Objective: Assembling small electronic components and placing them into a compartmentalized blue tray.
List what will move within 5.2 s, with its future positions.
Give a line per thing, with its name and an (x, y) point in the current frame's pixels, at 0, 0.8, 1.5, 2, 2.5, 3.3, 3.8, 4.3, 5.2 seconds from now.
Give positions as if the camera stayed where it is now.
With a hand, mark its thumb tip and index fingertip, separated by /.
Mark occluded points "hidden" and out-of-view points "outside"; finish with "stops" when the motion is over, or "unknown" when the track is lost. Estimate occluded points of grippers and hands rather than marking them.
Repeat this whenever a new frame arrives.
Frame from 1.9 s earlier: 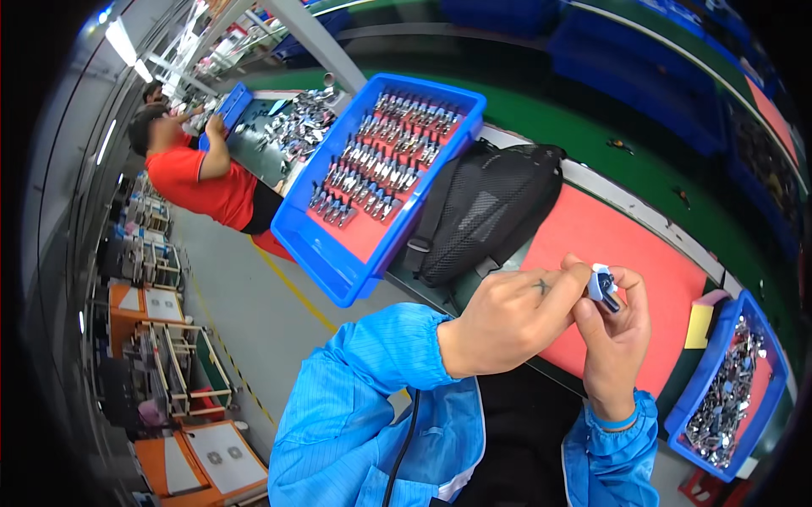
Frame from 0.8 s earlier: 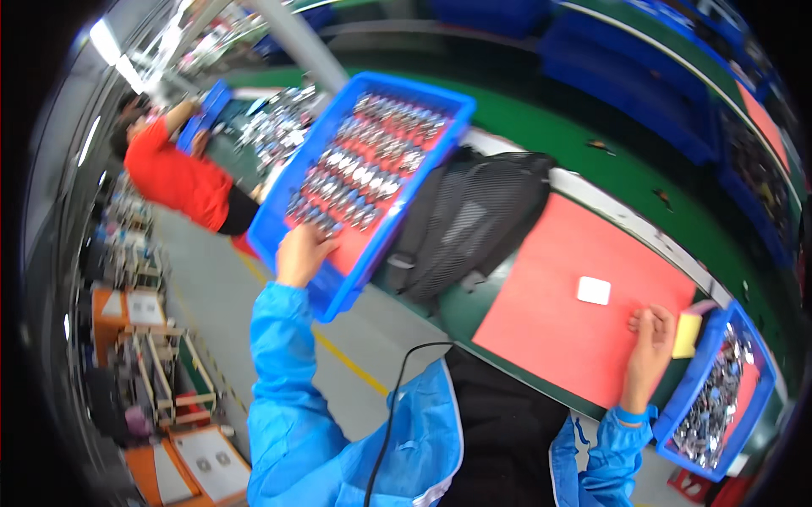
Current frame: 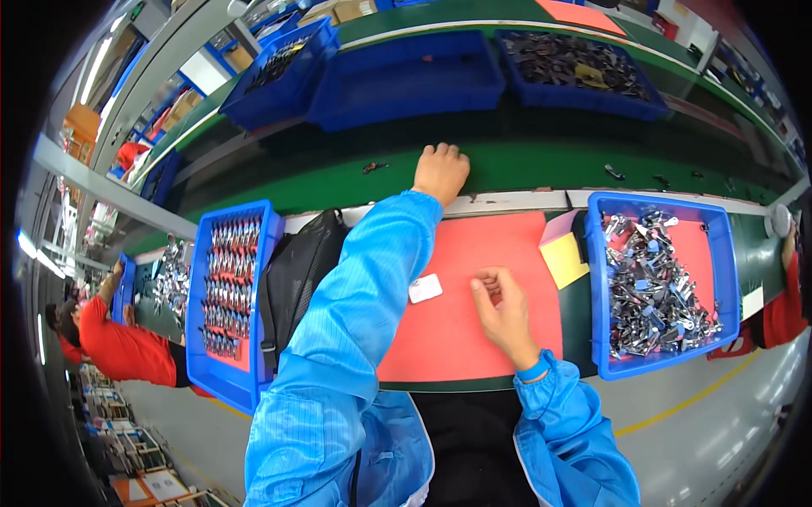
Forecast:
dark blue earbud: hidden (433, 289) (446, 345) (425, 352) (426, 316) (430, 306) (433, 308) (429, 315) (433, 315)
left hand: (456, 167)/(464, 153) (416, 282)/(422, 276) (438, 290)/(440, 281) (418, 369)/(421, 349) (420, 326)/(432, 312) (423, 321)/(421, 295) (425, 323)/(425, 304) (426, 327)/(422, 308) (424, 330)/(428, 308)
right hand: (477, 283)/(481, 277) (446, 315)/(455, 279) (466, 276)/(467, 266) (493, 314)/(494, 307) (439, 336)/(442, 310) (438, 312)/(436, 290) (439, 314)/(429, 302) (435, 325)/(427, 304) (441, 324)/(440, 301)

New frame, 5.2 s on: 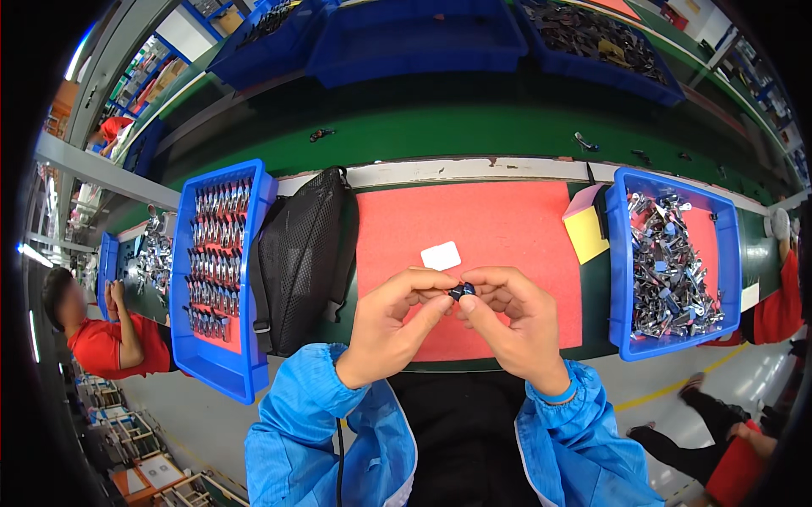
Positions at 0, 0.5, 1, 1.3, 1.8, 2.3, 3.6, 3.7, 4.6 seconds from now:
dark blue earbud: (462, 290) (461, 293) (460, 292) (461, 293) (461, 297) (461, 296) (448, 255) stops
left hand: (447, 306)/(451, 282) (448, 305)/(452, 282) (444, 304)/(452, 288) (449, 306)/(453, 288) (447, 307)/(451, 294) (449, 307)/(452, 295) (431, 265)/(437, 255) (431, 271)/(437, 259) (439, 252)/(431, 248)
right hand: (467, 300)/(465, 274) (464, 309)/(461, 280) (462, 310)/(460, 281) (463, 309)/(460, 283) (473, 303)/(458, 287) (471, 305)/(457, 288) (505, 276)/(508, 254) stops

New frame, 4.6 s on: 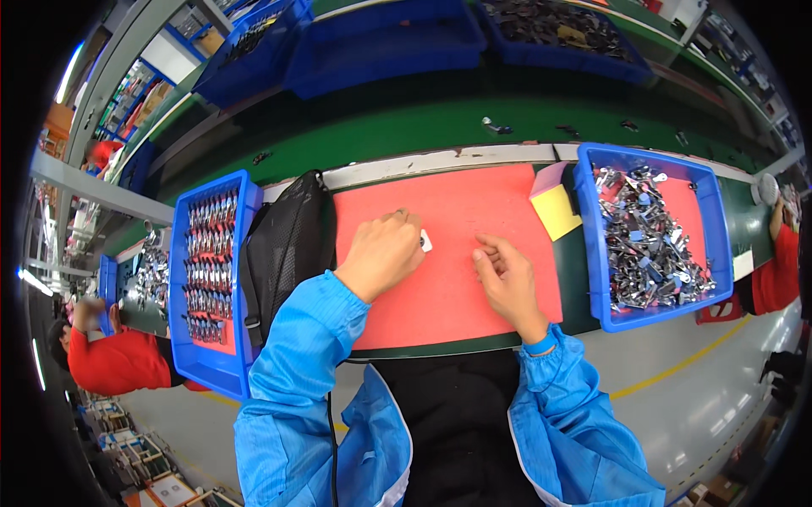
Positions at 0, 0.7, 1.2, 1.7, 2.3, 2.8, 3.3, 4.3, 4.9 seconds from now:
dark blue earbud: (421, 241) (409, 241) (407, 240) (435, 247) (428, 243) (440, 268) (432, 264) (447, 280) (346, 286)
metal spring clip with pink pads: hidden hidden hidden (436, 293) (484, 261) (470, 278) (460, 273) (466, 282) (337, 294)
left hand: (412, 240)/(404, 237) (402, 243)/(395, 234) (410, 252)/(403, 237) (425, 252)/(428, 232) (414, 260)/(407, 232) (421, 287)/(428, 267) (419, 281)/(419, 257) (423, 293)/(424, 266) (351, 317)/(332, 290)
right hand: (476, 254)/(476, 237) (610, 181)/(616, 176) (651, 193)/(651, 198) (436, 291)/(432, 283) (491, 279)/(502, 266) (481, 293)/(487, 276) (470, 294)/(479, 273) (451, 292)/(442, 257) (345, 307)/(342, 273)

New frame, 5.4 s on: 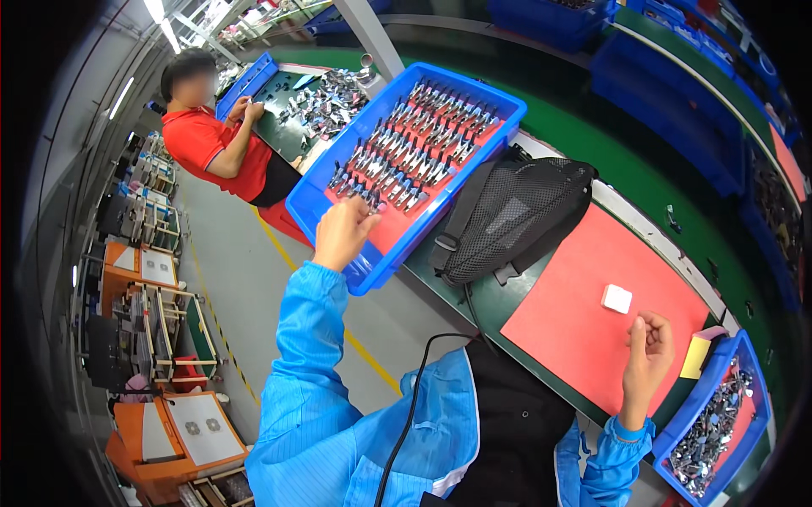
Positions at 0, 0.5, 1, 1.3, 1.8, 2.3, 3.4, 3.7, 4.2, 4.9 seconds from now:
dark blue earbud: (378, 203) (386, 208) (397, 214) stops
metal spring clip with pink pads: (372, 210) (380, 215) (391, 222) stops
dark blue earbud: (672, 221) (672, 221) (672, 221) (669, 249) (651, 323) (647, 319) (642, 306) (642, 306) (625, 315) (640, 332)
left hand: (378, 220)/(364, 219) (382, 224)/(367, 222) (645, 225)/(656, 216) (641, 202)/(652, 198) (670, 322)/(679, 315) (657, 341)/(663, 327) (647, 328)/(658, 313) (653, 326)/(665, 313) (625, 326)/(638, 318) (635, 335)/(652, 327)
right hand: (637, 320)/(637, 316) (644, 333)/(643, 330) (631, 326)/(632, 325) (630, 324)/(633, 320) (664, 350)/(640, 348) (651, 346)/(644, 338) (665, 350)/(664, 343) (663, 351)/(660, 350) (643, 344)/(642, 324) (657, 349)/(661, 325)

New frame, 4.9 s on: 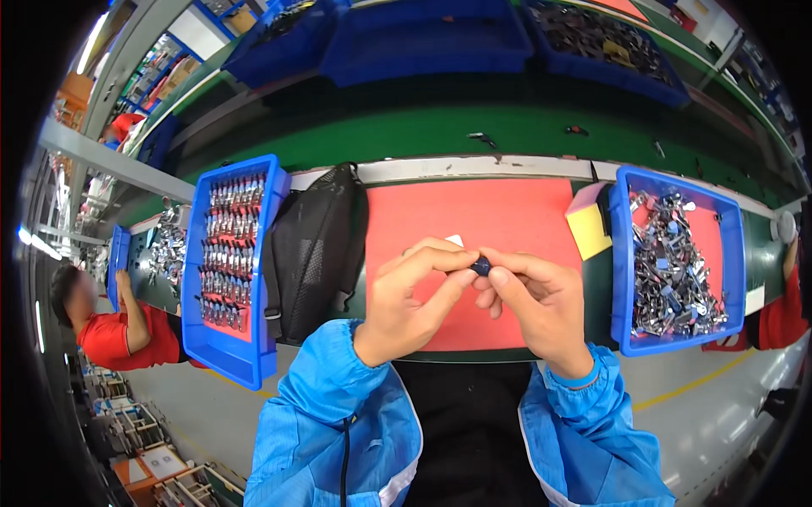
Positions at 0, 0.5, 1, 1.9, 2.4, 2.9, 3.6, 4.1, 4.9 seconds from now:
dark blue earbud: (481, 266) (488, 273) (478, 276) (449, 249) (451, 249) (457, 247) (445, 251) stops
left hand: (462, 279)/(471, 260) (470, 287)/(479, 269) (465, 290)/(470, 273) (432, 263)/(440, 249) (430, 265)/(442, 248) (442, 265)/(449, 249) (432, 267)/(435, 251) stops
right hand: (495, 275)/(482, 250) (500, 284)/(487, 262) (488, 284)/(478, 269) (503, 282)/(503, 275) (503, 282)/(502, 275) (579, 292)/(574, 280) (654, 205)/(659, 200) (669, 199)/(672, 196) (539, 305)/(548, 292)

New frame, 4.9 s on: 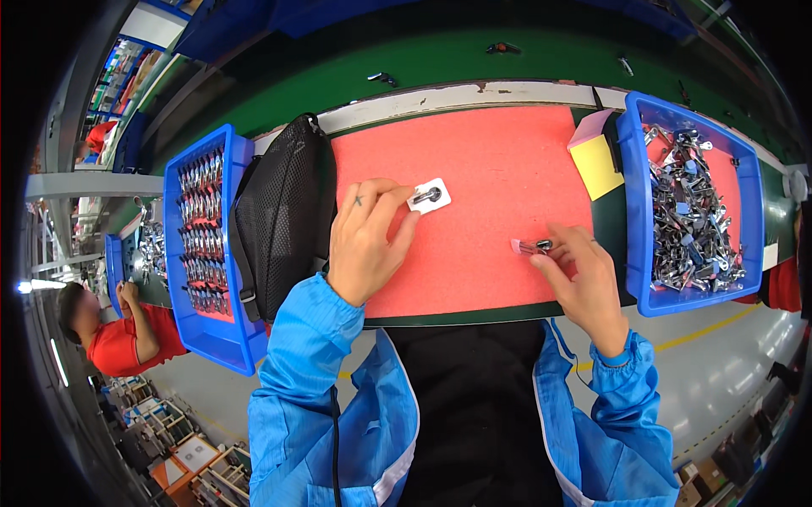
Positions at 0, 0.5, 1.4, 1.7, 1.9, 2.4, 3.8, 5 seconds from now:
dark blue earbud: (429, 195) (434, 194) (456, 208) (447, 193) (446, 203) (445, 243) (457, 277) (458, 282)
metal spring clip with pink pads: (533, 246) (536, 255) (500, 256) (452, 276) (441, 284) (503, 257) (492, 288) (488, 290)
left hand: (410, 212)/(411, 195) (423, 199)/(421, 192) (430, 200)/(434, 199) (414, 181)/(429, 187) (408, 197)/(427, 198) (409, 252)/(402, 236) (429, 297)/(432, 284) (433, 295)/(435, 286)
right hand: (543, 256)/(553, 239) (539, 271)/(553, 256) (508, 277)/(511, 251) (462, 304)/(463, 276) (444, 308)/(449, 290) (513, 275)/(526, 260) (504, 297)/(516, 282) (496, 304)/(512, 285)

